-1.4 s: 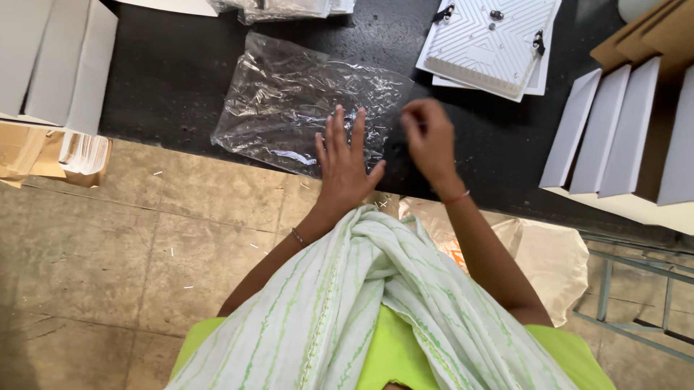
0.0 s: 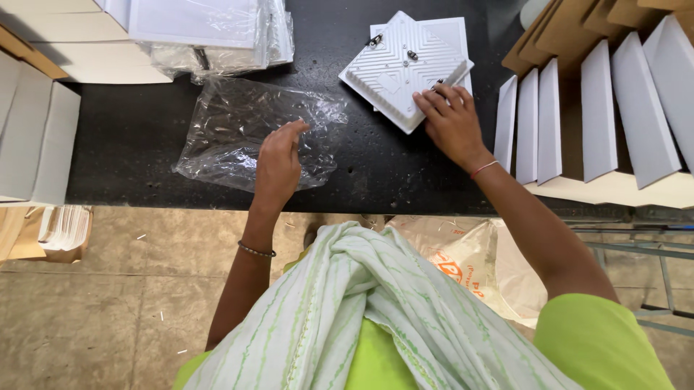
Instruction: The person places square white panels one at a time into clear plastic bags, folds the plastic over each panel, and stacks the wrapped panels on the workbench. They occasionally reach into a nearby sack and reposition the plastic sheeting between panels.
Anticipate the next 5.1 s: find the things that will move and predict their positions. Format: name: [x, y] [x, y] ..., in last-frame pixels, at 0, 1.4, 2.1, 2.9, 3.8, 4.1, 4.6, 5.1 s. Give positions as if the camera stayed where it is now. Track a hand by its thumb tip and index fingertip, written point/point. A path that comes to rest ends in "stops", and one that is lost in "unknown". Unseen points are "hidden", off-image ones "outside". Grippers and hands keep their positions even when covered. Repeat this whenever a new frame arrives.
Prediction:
square white panel: [406, 71] [394, 145] [371, 154] [338, 138] [335, 134] [342, 137] [371, 180] [366, 179]
clear plastic bag: [264, 132] [260, 144] [243, 144] [354, 140] [356, 137] [357, 132] [377, 160] [369, 165]
left hand: [292, 141]/[305, 126] [303, 178]/[327, 120] [321, 170]/[335, 119] [385, 222]/[415, 174] [390, 137]/[380, 102] [383, 106]/[365, 79] [339, 122]/[334, 121] [332, 118]/[320, 112]
right hand: [428, 118]/[417, 92] [443, 116]/[429, 121] [420, 135]/[406, 142] [378, 165]/[377, 143] [382, 136]/[378, 122] [379, 128]/[378, 106] [401, 106]/[393, 97] [400, 132]/[384, 133]

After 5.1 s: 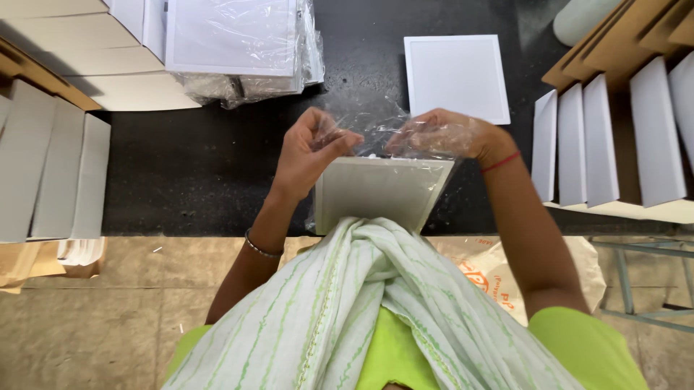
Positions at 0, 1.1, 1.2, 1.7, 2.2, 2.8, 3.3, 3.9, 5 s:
square white panel: [382, 193] [383, 195] [383, 195] [382, 189] [384, 191] [382, 185] [360, 111] [224, 4] [252, 14]
clear plastic bag: [382, 178] [384, 182] [385, 182] [384, 180] [385, 185] [381, 179] [356, 101] [224, 4] [252, 14]
left hand: [347, 137]/[336, 131] [380, 157]/[380, 131] [379, 155]/[378, 132] [420, 187]/[408, 141] [387, 151]/[391, 145] [362, 159]/[380, 151] [244, 131]/[239, 111] [235, 182]/[236, 168] [375, 208]/[381, 196]
right hand: [410, 145]/[394, 146] [393, 143]/[377, 138] [391, 142]/[377, 138] [386, 137]/[381, 142] [384, 137]/[375, 139] [393, 153]/[394, 148] [405, 121]/[406, 92] [247, 30]/[239, 28] unknown

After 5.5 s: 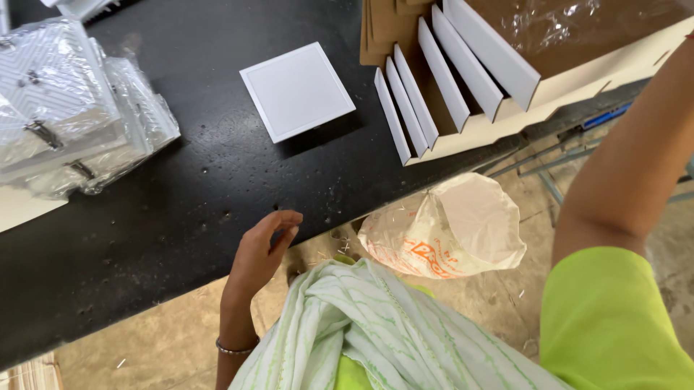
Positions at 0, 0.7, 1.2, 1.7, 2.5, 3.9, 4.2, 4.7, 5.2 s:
square white panel: [297, 92] [297, 92] [297, 92] [297, 92] [297, 92] [297, 92] [307, 93] [333, 83] [314, 190]
clear plastic bag: [564, 22] [260, 109] [176, 207] [236, 216] [197, 220] [178, 221] stops
left hand: [294, 231]/[296, 218] [217, 180]/[195, 151] [241, 229]/[228, 191] [164, 229]/[142, 222] [120, 243]/[123, 263] [257, 213]/[208, 201] [271, 221]/[233, 203] [242, 205]/[232, 189] [249, 209]/[242, 192]
right hand: [626, 28]/[645, 4] [325, 101]/[310, 61] [247, 175]/[233, 169] [276, 179]/[273, 183] [256, 166]/[263, 180] [304, 129]/[296, 116] [305, 126]/[296, 106] [354, 42]/[353, 48] [345, 153]/[338, 157]

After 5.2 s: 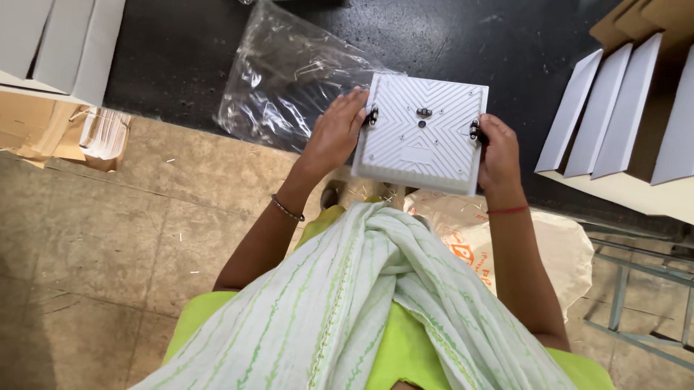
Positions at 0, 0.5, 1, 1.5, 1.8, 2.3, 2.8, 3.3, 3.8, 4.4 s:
square white panel: [422, 132] [427, 128] [420, 136] [398, 118] [405, 101] [418, 97] [417, 106] [429, 166] [432, 182] [425, 187]
clear plastic bag: [298, 81] [306, 83] [312, 84] [381, 96] [414, 107] [428, 112] [437, 74] [443, 145] [446, 167] [435, 172]
left hand: [362, 111]/[365, 89] [366, 116]/[367, 93] [380, 110]/[381, 89] [437, 138]/[445, 107] [466, 178]/[480, 149] [397, 135]/[426, 122] [394, 56]/[396, 46] [420, 97]/[422, 89] [447, 116]/[451, 106] [432, 137]/[443, 104]
right hand: [484, 118]/[473, 116] [489, 124]/[477, 123] [478, 134]/[467, 134] [455, 142]/[447, 134] [466, 136]/[452, 119] [470, 121]/[458, 114] [604, 62]/[593, 54] [460, 123]/[450, 115] [453, 146]/[443, 131] [458, 128]/[441, 110]

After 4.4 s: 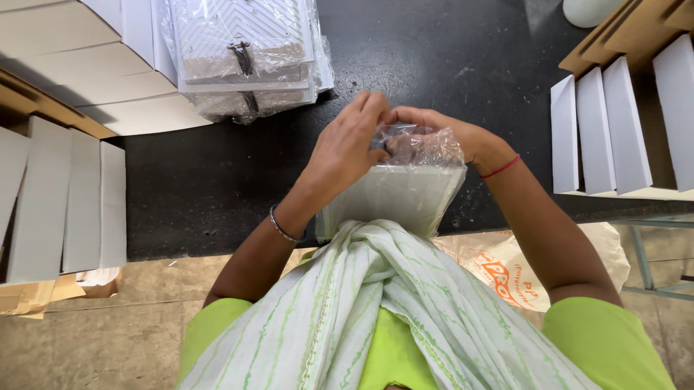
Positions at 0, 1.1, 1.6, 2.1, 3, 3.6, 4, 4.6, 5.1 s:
square white panel: [390, 199] [388, 199] [397, 198] [400, 196] [434, 66] [364, 27] stops
clear plastic bag: [394, 184] [389, 193] [398, 190] [400, 192] [436, 65] [366, 37] stops
white sack with orange print: [515, 265] [515, 265] [515, 265] [515, 265] [515, 265] [515, 265] [515, 265] [621, 325] [597, 336]
left hand: [383, 154]/[382, 125] [401, 149]/[408, 146] [375, 169]/[393, 155] [394, 169]/[392, 157] [289, 152]/[271, 130] [302, 194]/[298, 174] [369, 184]/[373, 163] [528, 296]/[549, 288] [533, 277]/[574, 273]
right hand: [402, 140]/[384, 129] [401, 146]/[388, 148] [405, 144]/[387, 145] [401, 147]/[386, 148] [480, 56]/[492, 46] [390, 93]/[393, 88] [434, 256]/[432, 255] [496, 307]/[487, 299] [486, 346]/[482, 341]

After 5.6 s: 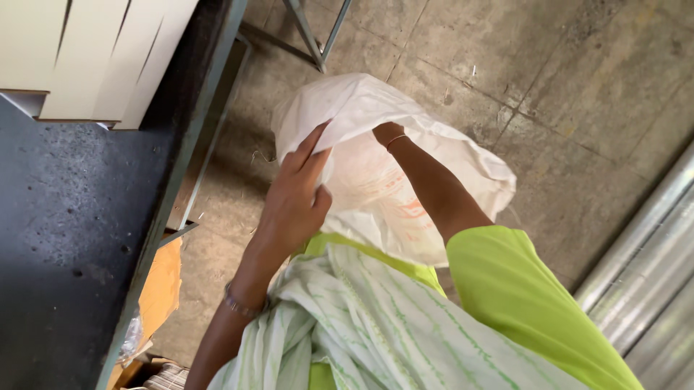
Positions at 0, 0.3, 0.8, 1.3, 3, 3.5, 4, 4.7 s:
white sack with orange print: [390, 168] [425, 162] [412, 148] [344, 99] [354, 72] stops
left hand: [319, 189]/[331, 143] [323, 215]/[329, 162] [300, 197]/[310, 145] [291, 113]/[279, 45] [311, 173]/[285, 145] [305, 173]/[280, 144] [230, 218]/[210, 195] [188, 271]/[200, 249]
right hand: [367, 131]/[370, 127] [330, 155]/[326, 151] [333, 122]/[329, 118] [322, 93]/[313, 91] outside unknown

